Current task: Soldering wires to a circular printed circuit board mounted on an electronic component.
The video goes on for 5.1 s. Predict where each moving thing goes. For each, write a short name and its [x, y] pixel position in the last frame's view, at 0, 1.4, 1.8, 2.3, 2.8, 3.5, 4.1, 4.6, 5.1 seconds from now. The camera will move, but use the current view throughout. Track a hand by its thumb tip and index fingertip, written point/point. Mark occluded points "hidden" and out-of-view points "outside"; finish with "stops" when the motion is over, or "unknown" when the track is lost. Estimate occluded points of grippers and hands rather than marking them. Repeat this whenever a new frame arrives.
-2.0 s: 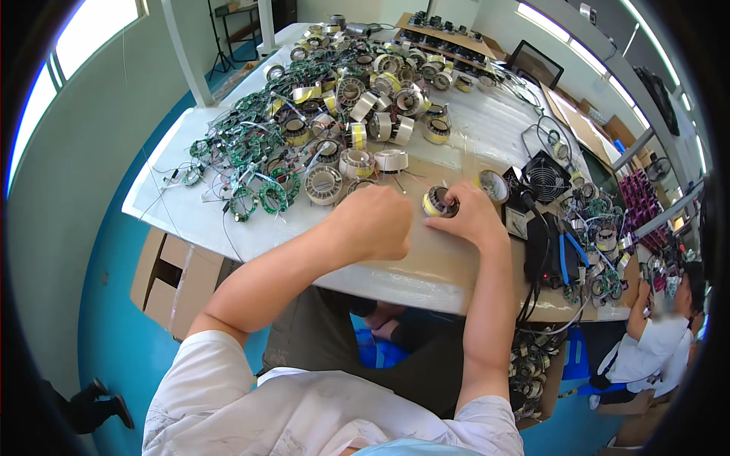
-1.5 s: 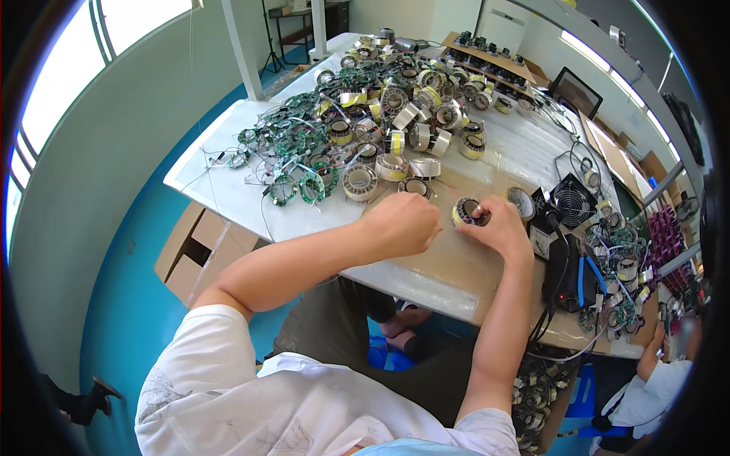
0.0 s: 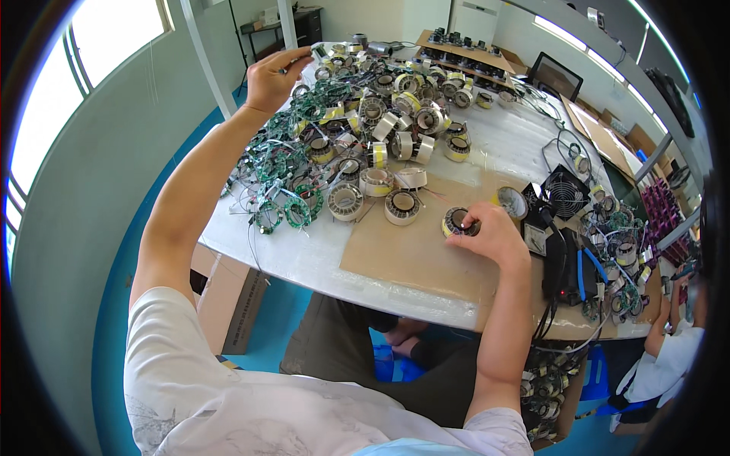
metal stator ring with yellow tape: [460, 223] [467, 255] stops
green ring circuit board with wires: [303, 59] [459, 192] [458, 187] [456, 186] [456, 187] [451, 194] [455, 189] stops
left hand: [308, 61]/[307, 50] [453, 192]/[453, 190] [453, 190]/[449, 184] [451, 185]/[446, 180] [440, 180]/[452, 169] [441, 193]/[443, 182] [443, 190]/[445, 175] [443, 191]/[448, 177] [445, 190]/[451, 176]
right hand: [453, 243]/[469, 227] [490, 191]/[481, 180] [473, 247]/[458, 235] [450, 236]/[447, 231] [449, 210]/[453, 207] [454, 200]/[454, 196] [454, 205]/[457, 208] [460, 200]/[458, 192] [460, 197]/[465, 191]

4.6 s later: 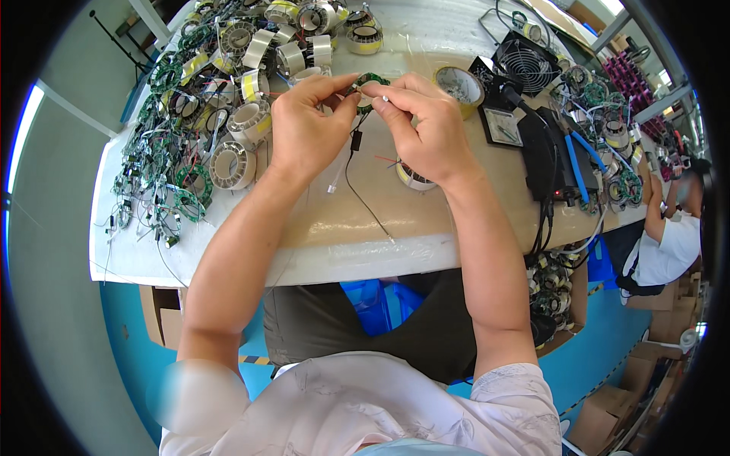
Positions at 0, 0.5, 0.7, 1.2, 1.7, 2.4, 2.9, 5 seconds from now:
metal stator ring with yellow tape: [415, 174] [415, 174] [415, 174] [415, 174] [415, 174] [415, 174] [415, 174] [408, 143]
green ring circuit board with wires: [371, 88] [371, 88] [374, 88] [377, 90] [382, 91] [381, 91] [382, 90] [394, 83]
left hand: [354, 99]/[355, 78] [355, 96]/[358, 76] [357, 100]/[362, 77] [358, 102]/[365, 80] [364, 103]/[372, 85] [365, 105]/[369, 81] [368, 106]/[373, 82] [380, 90]/[381, 74]
right hand: [379, 104]/[373, 94] [379, 100]/[383, 89] [374, 103]/[379, 95] [376, 102]/[376, 98] [380, 103]/[379, 101] [378, 107]/[385, 102] [379, 110]/[382, 103] [402, 99]/[400, 100]

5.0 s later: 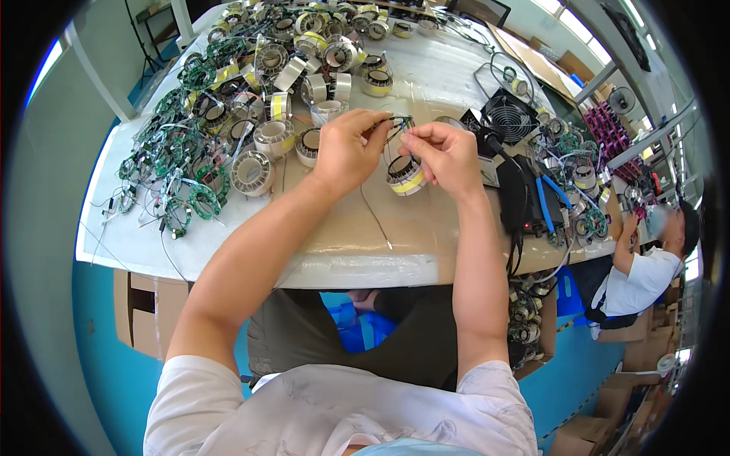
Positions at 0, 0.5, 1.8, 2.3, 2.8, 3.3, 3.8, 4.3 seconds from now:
green ring circuit board with wires: [400, 123] [402, 127] [402, 126] [404, 126] [408, 125] [413, 135] stops
left hand: [388, 127]/[391, 114] [388, 132]/[393, 118] [385, 125]/[385, 125] [391, 127]/[391, 125] [393, 130]/[395, 124] [408, 153]/[415, 144] [407, 160]/[419, 150] [404, 146]/[417, 123]
right hand: [406, 138]/[403, 138] [402, 139]/[402, 135] [407, 133]/[410, 133] [406, 132]/[410, 130] [408, 130]/[413, 131] [426, 151]/[429, 158] [432, 134]/[425, 136] [432, 136]/[428, 132]

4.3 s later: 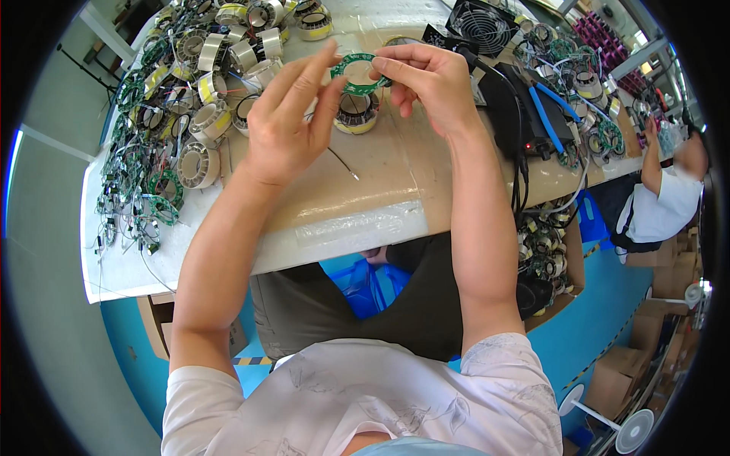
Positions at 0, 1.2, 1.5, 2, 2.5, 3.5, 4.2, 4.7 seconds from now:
black soldering iron: [470, 58] [470, 58] [470, 58] [470, 58] [509, 73] [448, 132] [447, 132] [459, 93]
left hand: [342, 84]/[343, 51] [337, 93]/[326, 86] stops
right hand: [379, 63]/[377, 60] [377, 61]/[374, 61] [379, 61]/[375, 62] [456, 58]/[442, 69] [533, 78]/[521, 77] [470, 130]/[458, 120] [467, 131]/[459, 124] [453, 102]/[462, 81]

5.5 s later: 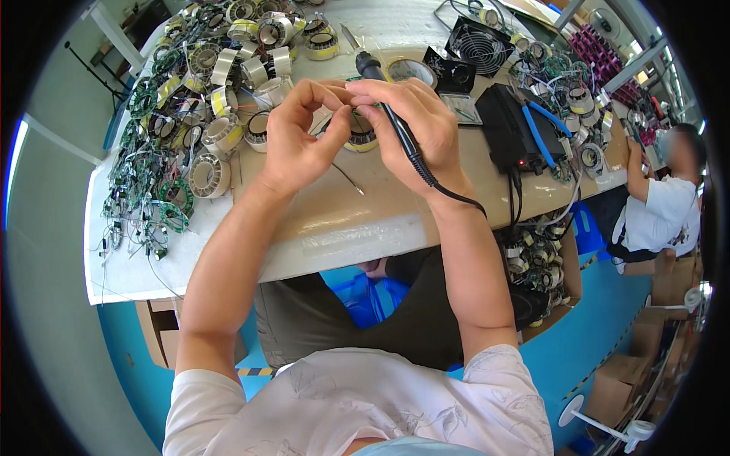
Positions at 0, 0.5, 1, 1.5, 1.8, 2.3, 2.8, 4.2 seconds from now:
black soldering iron: [376, 80] [459, 107] [454, 133] [451, 132] [449, 132] [448, 131] hidden [486, 103]
right hand: [370, 106]/[360, 88] [475, 123]/[469, 98] [473, 134]/[463, 120] unknown

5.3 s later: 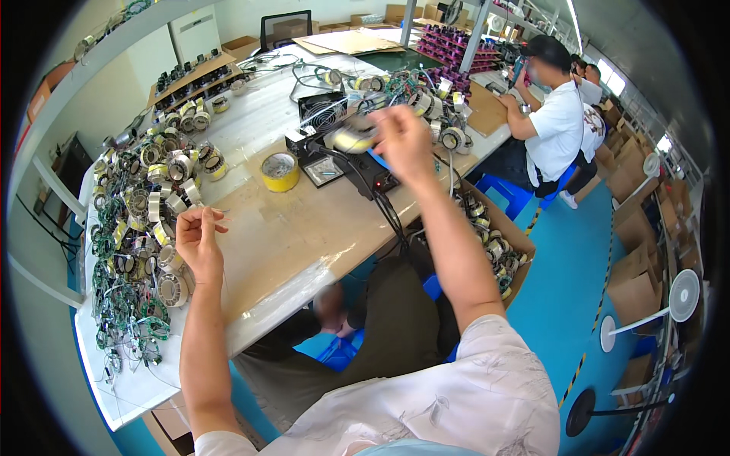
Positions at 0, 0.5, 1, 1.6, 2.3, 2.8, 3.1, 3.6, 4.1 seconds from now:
metal stator ring with yellow tape: [352, 138] [462, 120] hidden hidden hidden hidden hidden hidden hidden
metal stator ring with yellow tape: [214, 168] [214, 168] [214, 168] [230, 157] [247, 226] [248, 223] [250, 220] stops
green ring circuit board with wires: hidden hidden hidden hidden hidden [108, 246] [70, 232] [50, 231] [32, 232]
left hand: [206, 211]/[207, 213] [228, 205]/[229, 212] [263, 212]/[267, 199] [260, 231]/[259, 231] [195, 193]/[196, 194] [112, 264]/[112, 264] [73, 229]/[69, 223] [50, 242]/[47, 239] [36, 244]/[30, 238]
right hand: [377, 113]/[375, 121] [473, 111]/[477, 124] [395, 80]/[392, 74] [229, 164]/[242, 159] [256, 233]/[251, 217] [251, 235]/[238, 202] [258, 236]/[235, 192] stops

